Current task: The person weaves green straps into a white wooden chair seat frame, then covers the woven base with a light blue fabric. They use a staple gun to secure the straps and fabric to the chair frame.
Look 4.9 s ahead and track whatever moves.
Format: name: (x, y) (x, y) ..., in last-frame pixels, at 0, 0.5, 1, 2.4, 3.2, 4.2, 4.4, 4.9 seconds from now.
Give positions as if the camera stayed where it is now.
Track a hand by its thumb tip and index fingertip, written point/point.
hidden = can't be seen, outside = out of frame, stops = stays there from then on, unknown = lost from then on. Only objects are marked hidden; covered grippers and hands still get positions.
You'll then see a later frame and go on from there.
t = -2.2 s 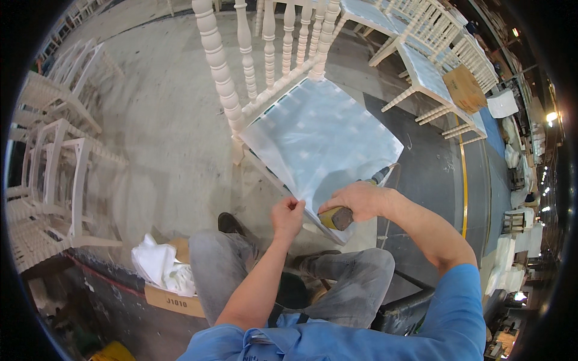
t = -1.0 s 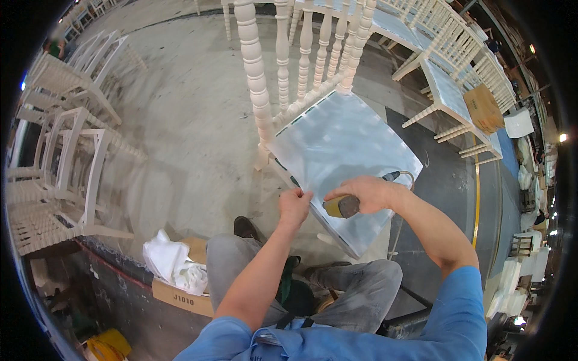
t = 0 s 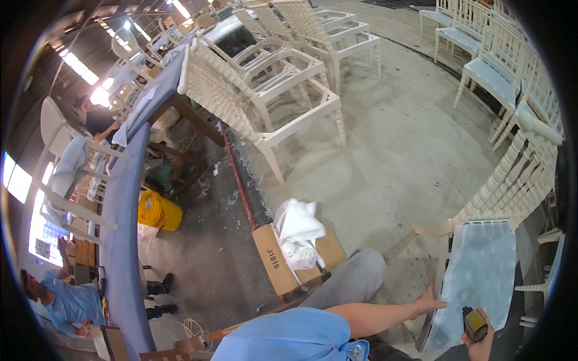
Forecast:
yellow pneumatic staple gun: (475, 324) outside outside (444, 352) (368, 274) (372, 275) (384, 274) (402, 258)
white wooden spindle-back chair: (488, 219) (491, 228) (416, 335) stops
light blue seat fabric: (479, 275) (466, 286) (461, 289) stops
left hand: (447, 296)/(433, 273) (427, 295)/(425, 277) (421, 353)/(421, 360) outside/(453, 344) (380, 321)/(382, 283) (393, 331)/(398, 299) (393, 334)/(407, 294) (383, 328)/(388, 297)
right hand: (466, 327)/(471, 317) outside outside/(454, 357) outside (381, 307)/(383, 304) (408, 270)/(409, 259) (421, 257)/(418, 246) (437, 231)/(419, 227)

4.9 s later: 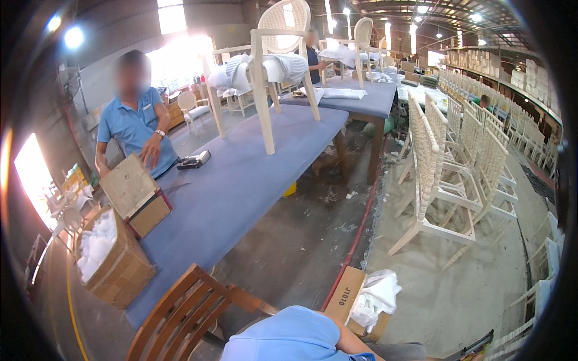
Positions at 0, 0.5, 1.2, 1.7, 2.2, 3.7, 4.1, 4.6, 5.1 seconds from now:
yellow pneumatic staple gun: (474, 347) outside hidden outside outside outside outside outside outside
right hand: (474, 358)/(464, 353) outside unknown

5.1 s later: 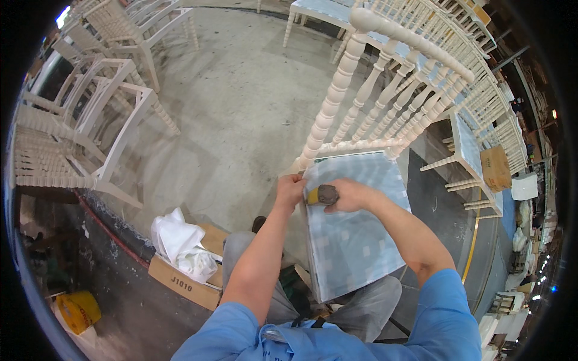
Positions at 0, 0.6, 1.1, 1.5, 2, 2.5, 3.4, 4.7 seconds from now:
yellow pneumatic staple gun: (322, 195) (373, 208) (367, 204) (367, 204) (367, 204) (367, 204) (366, 198) (391, 248)
left hand: (307, 181)/(307, 183) (306, 179)/(304, 180) (306, 177)/(305, 180) (305, 180)/(302, 180) (303, 177)/(299, 178) (303, 178)/(299, 179) (298, 176)/(288, 170) (312, 198)/(310, 195)
right hand: (326, 213)/(322, 199) (368, 200)/(369, 198) (320, 184)/(311, 176) (313, 181)/(311, 175) (317, 172)/(319, 169) (317, 171)/(319, 168) (355, 203)/(355, 189) (355, 233)/(353, 223)

